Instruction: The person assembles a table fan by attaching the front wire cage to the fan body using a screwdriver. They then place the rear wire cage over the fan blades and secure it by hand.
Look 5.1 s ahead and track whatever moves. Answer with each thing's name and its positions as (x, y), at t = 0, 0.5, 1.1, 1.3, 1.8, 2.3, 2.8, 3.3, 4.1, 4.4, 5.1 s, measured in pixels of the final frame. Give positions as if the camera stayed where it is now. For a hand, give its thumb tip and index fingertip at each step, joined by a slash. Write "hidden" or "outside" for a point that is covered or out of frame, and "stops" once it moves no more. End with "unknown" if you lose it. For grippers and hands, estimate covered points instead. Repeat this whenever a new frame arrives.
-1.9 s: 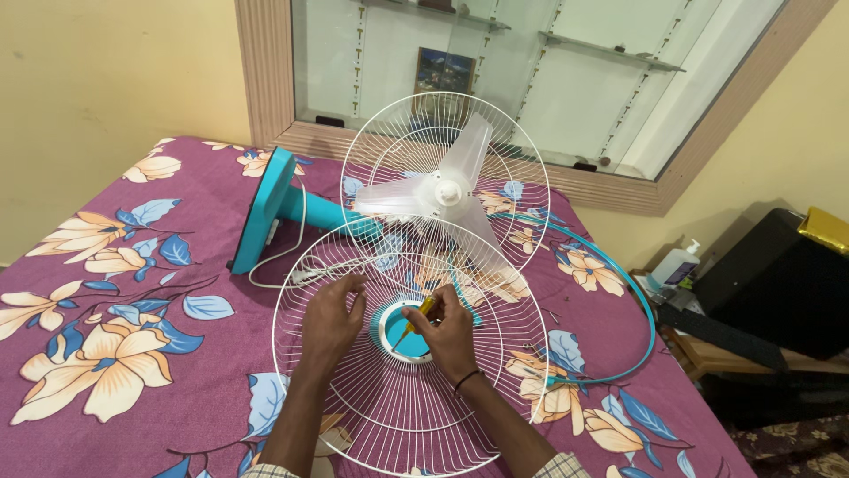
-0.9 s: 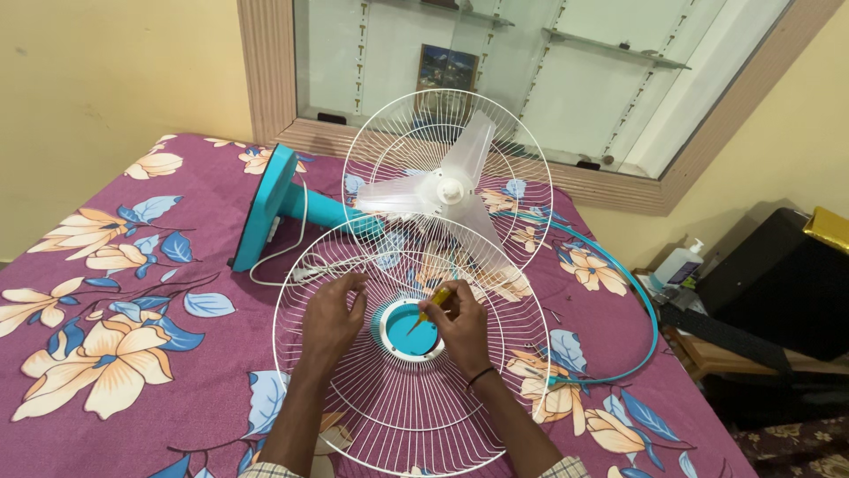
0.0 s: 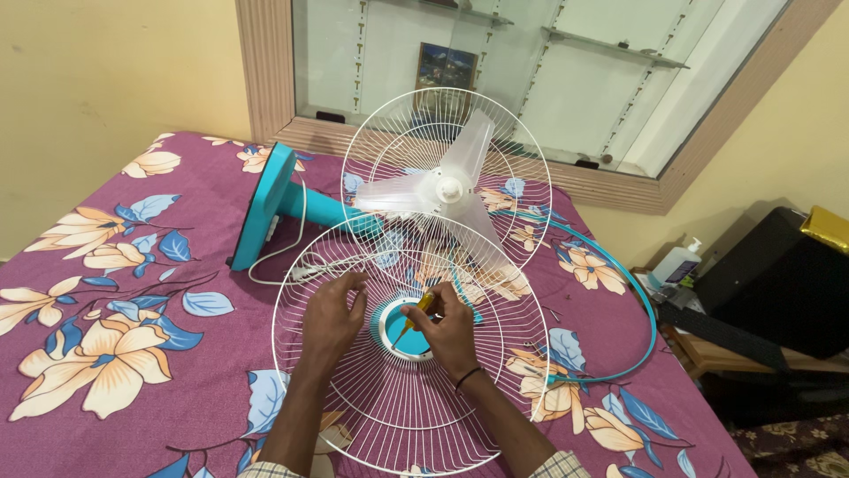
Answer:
yellow-handled screwdriver: (417, 313) (413, 312) (439, 301) (429, 309) (419, 315) (417, 315) (406, 314) (427, 306) (417, 313) (413, 313) (434, 296)
right hand: (404, 308)/(423, 301) (409, 307)/(411, 281) (437, 288)/(447, 290) (422, 297)/(438, 299) (408, 308)/(424, 305) (404, 311)/(419, 304) (407, 314)/(404, 287) (420, 299)/(442, 289) (404, 310)/(428, 298) (404, 314)/(413, 292) (423, 300)/(443, 279)

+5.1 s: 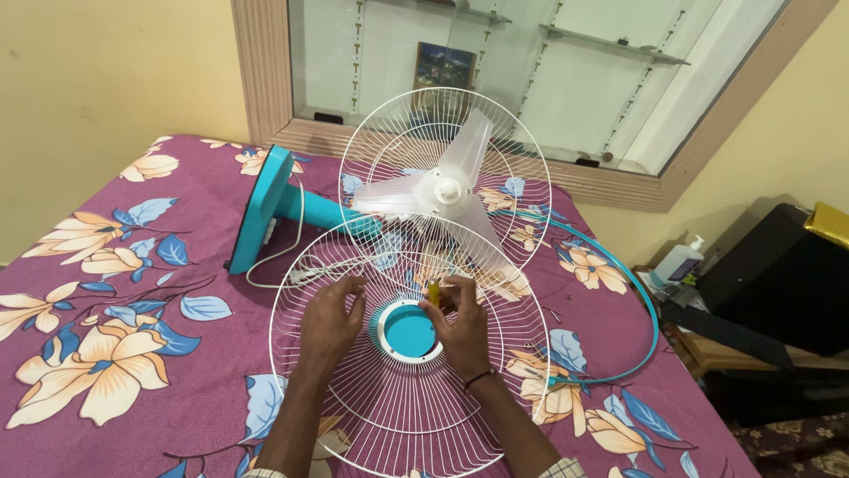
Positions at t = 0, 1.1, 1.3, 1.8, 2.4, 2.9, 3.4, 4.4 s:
yellow-handled screwdriver: (434, 297) (447, 307) (451, 309) (462, 315) stops
right hand: (423, 301)/(442, 280) (449, 317)/(456, 314) (442, 318)/(448, 312) (390, 355)/(401, 344) (393, 356)/(401, 353) (399, 348)/(400, 354) (391, 358)/(401, 357) (398, 338)/(403, 341)

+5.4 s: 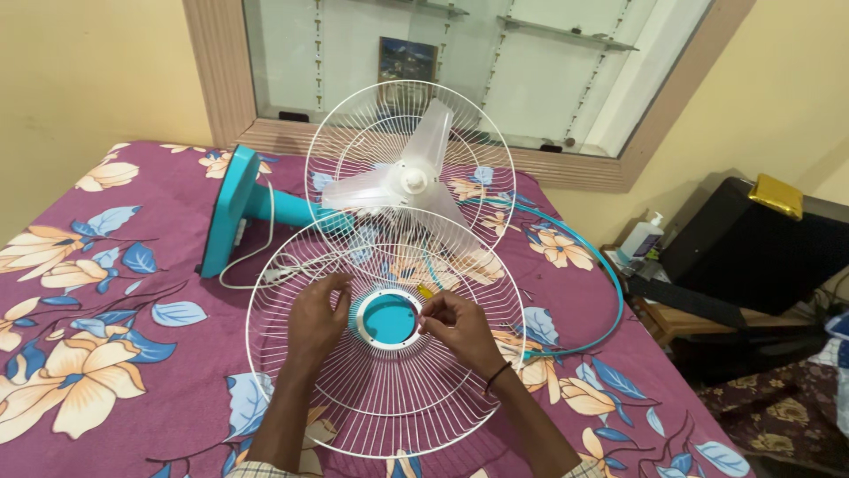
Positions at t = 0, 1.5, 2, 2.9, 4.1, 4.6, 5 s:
left hand: (348, 292)/(351, 279) (458, 352)/(457, 315) (459, 351)/(457, 314) (369, 290)/(360, 270) (257, 287)/(269, 289) stops
right hand: (422, 320)/(423, 314) (541, 332)/(543, 326) (546, 330)/(542, 322) (442, 331)/(441, 318) (449, 331)/(448, 312) (453, 324)/(446, 312) (475, 303)/(472, 311)

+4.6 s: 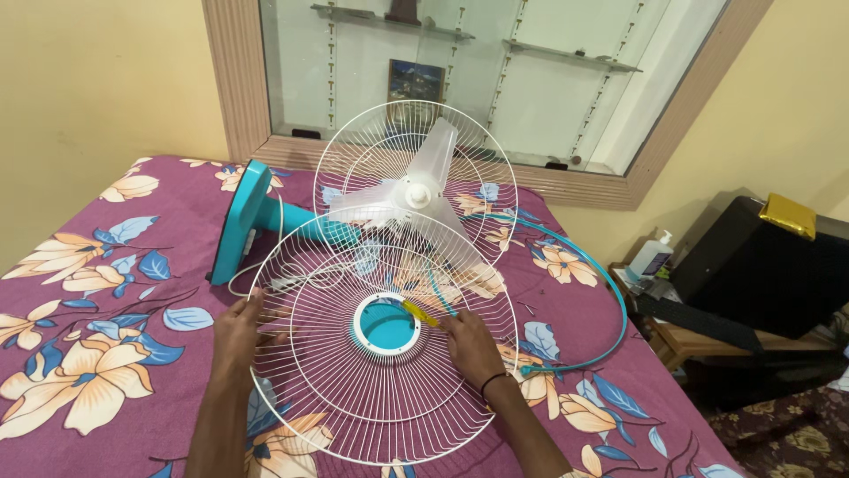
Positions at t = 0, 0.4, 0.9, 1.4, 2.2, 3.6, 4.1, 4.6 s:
white wire front fan cage: (386, 328) (387, 317) (376, 306) (371, 294) (370, 282) (357, 253) (383, 255) (424, 244)
yellow-handled screwdriver: (422, 315) (422, 315) (422, 315) (427, 390) (539, 317) (443, 350) stops
left hand: (258, 292)/(269, 296) (253, 290)/(267, 292) (242, 289)/(252, 290) (235, 288)/(243, 286) (232, 288)/(244, 286) (206, 291)/(222, 284) (223, 290)/(254, 276) (407, 343)/(365, 305)
right hand: (451, 333)/(445, 321) (473, 311)/(470, 320) (445, 366)/(427, 362) (426, 400)/(421, 389) (521, 301)/(523, 304) (495, 304)/(480, 306) (491, 312)/(491, 298) (523, 314)/(518, 301)

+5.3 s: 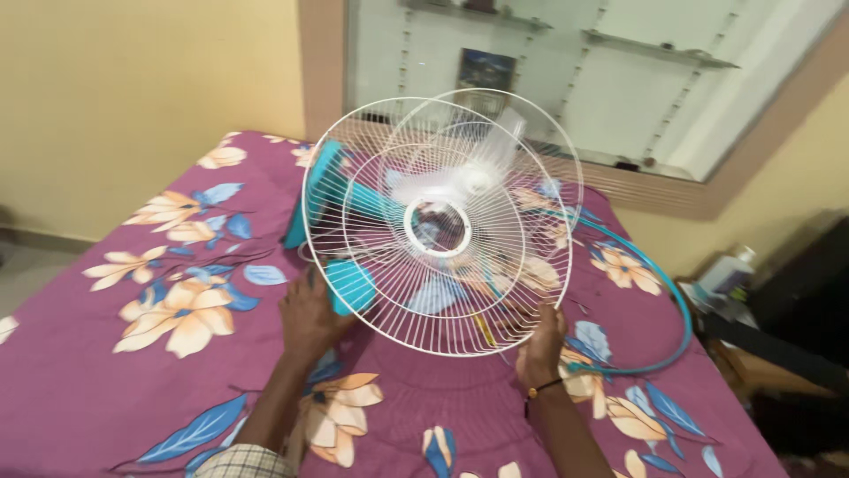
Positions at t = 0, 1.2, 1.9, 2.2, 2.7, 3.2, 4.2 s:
white wire front fan cage: (436, 227) (244, 256) (200, 289) (190, 293) (173, 301) (176, 294) (176, 294)
round teal hub cap: (348, 285) (218, 296) (202, 292) stops
left hand: (366, 312)/(321, 257) (147, 362)/(116, 341) outside outside outside (129, 268)/(109, 256) (400, 251)/(378, 240)
right hand: (544, 300)/(537, 295) (357, 273)/(350, 264) (282, 288)/(278, 292) (276, 286)/(266, 296) (251, 314)/(255, 313) (342, 290)/(341, 295) (526, 266)/(538, 272)

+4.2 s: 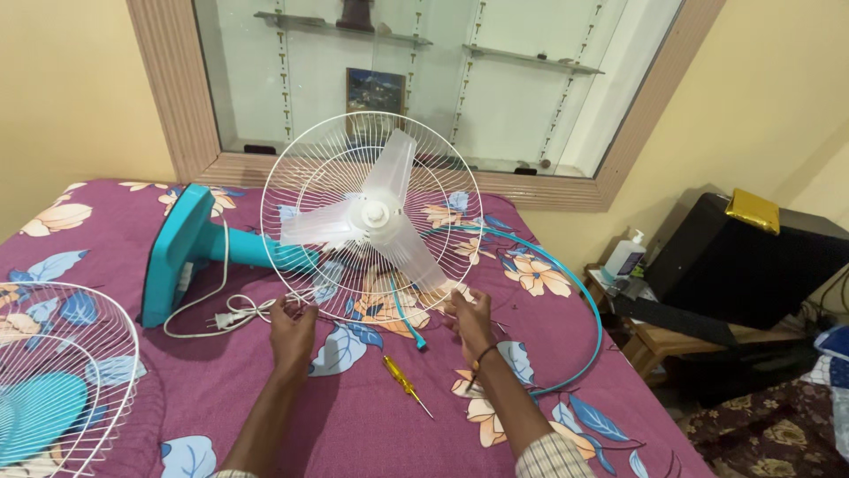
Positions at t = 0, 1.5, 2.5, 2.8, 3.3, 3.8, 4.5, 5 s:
teal table fan body with blades and rear cage: (353, 222) (360, 246) (355, 279) (347, 285) (368, 279) (369, 288) (368, 287) (356, 292)
left hand: (313, 304)/(287, 295) (294, 329)/(281, 327) (275, 346)/(232, 330) (337, 304)/(308, 275) (399, 310)/(358, 253) (406, 317)/(362, 277) (405, 320)/(366, 272) (393, 321)/(355, 271)
right hand: (454, 293)/(468, 294) (459, 351)/(471, 316) (468, 379)/(491, 340) (478, 353)/(506, 334) (505, 344)/(502, 323) (510, 333)/(502, 315) (447, 327)/(449, 302) (403, 302)/(395, 284)

